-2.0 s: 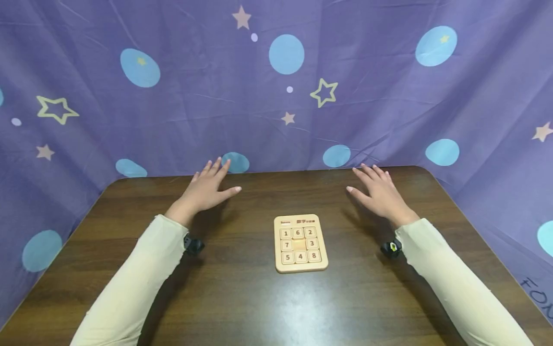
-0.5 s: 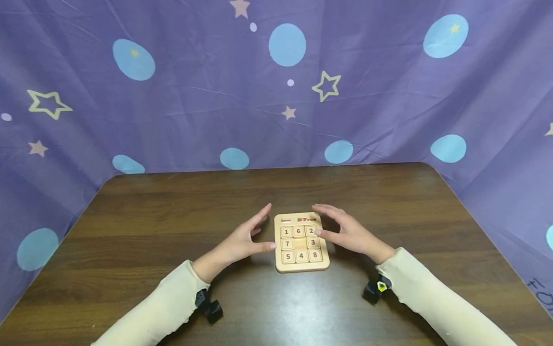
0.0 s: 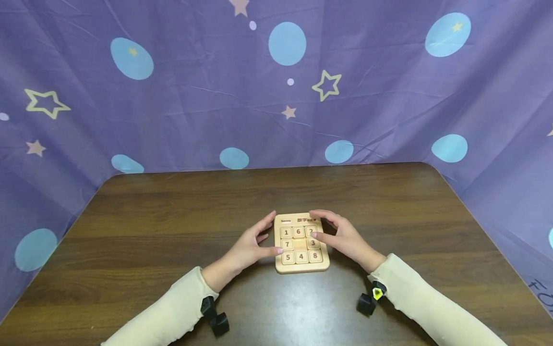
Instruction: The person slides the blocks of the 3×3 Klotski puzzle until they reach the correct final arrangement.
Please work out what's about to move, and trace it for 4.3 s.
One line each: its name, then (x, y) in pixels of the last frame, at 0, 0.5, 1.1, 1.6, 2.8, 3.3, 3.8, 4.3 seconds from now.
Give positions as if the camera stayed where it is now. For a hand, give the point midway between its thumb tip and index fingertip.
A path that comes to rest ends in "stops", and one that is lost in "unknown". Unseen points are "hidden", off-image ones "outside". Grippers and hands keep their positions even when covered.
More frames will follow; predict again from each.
right hand: (305, 224) (303, 227) (297, 230) stops

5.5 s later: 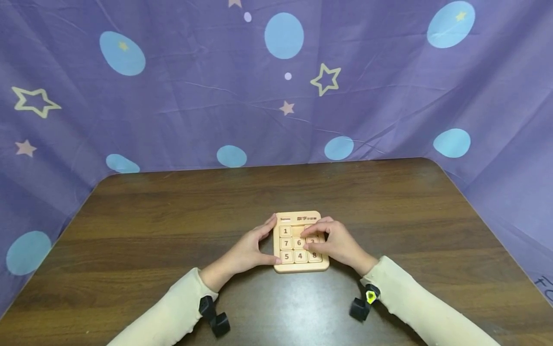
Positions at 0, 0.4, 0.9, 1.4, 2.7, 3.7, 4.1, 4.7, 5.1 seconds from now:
right hand: (296, 242) (298, 241) (308, 230) (311, 229) (313, 230) (313, 230) (311, 230) stops

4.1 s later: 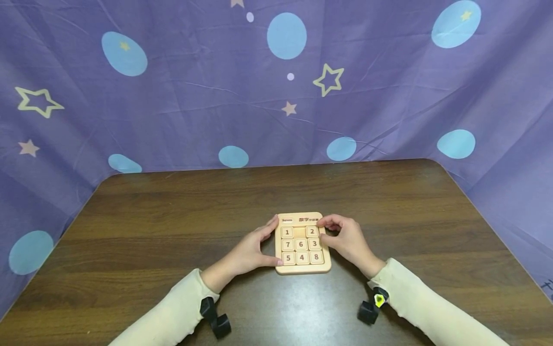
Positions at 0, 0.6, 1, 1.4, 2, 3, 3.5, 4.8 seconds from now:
wooden tile numbered 2: (312, 232) (311, 232) (309, 231) (305, 232) (301, 232) stops
right hand: (313, 231) (312, 231) (310, 231) (306, 231) (301, 231) (302, 232) (310, 240) (312, 243)

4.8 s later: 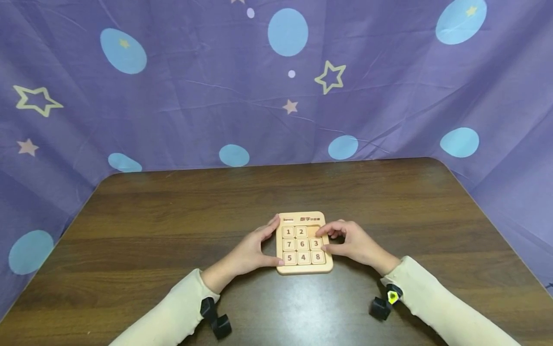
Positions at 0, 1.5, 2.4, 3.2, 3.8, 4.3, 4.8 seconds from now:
wooden tile numbered 3: (316, 244) (315, 241) (315, 238) (314, 231) stops
right hand: (313, 243) (312, 238) (312, 237) (311, 231) stops

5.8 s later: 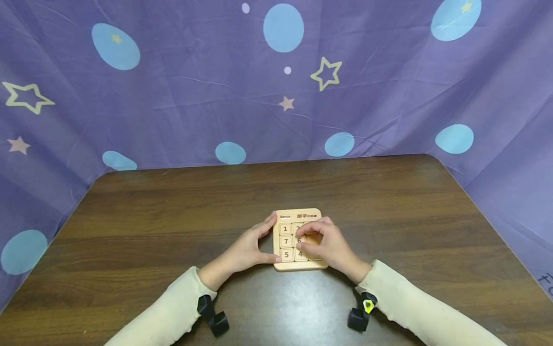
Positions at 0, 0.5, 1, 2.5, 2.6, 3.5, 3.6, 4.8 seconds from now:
wooden tile numbered 6: (299, 241) (300, 241) (300, 241) (315, 241) stops
wooden tile numbered 4: (300, 255) (300, 255) (300, 255) (300, 255) (300, 255) (302, 254) (301, 253) (300, 241)
right hand: (290, 241) (288, 242) (288, 242) (302, 242) (302, 242) (296, 253) (296, 252) (296, 242)

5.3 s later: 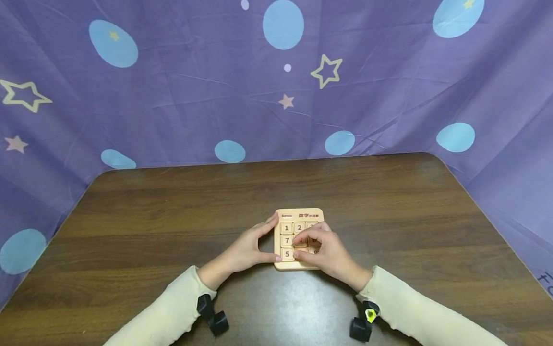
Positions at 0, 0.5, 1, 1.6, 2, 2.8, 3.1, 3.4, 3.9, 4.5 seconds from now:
right hand: (288, 250) (286, 252) (280, 254) (277, 253) (277, 254) (275, 254) (275, 254) (276, 255) (276, 255) (281, 255)

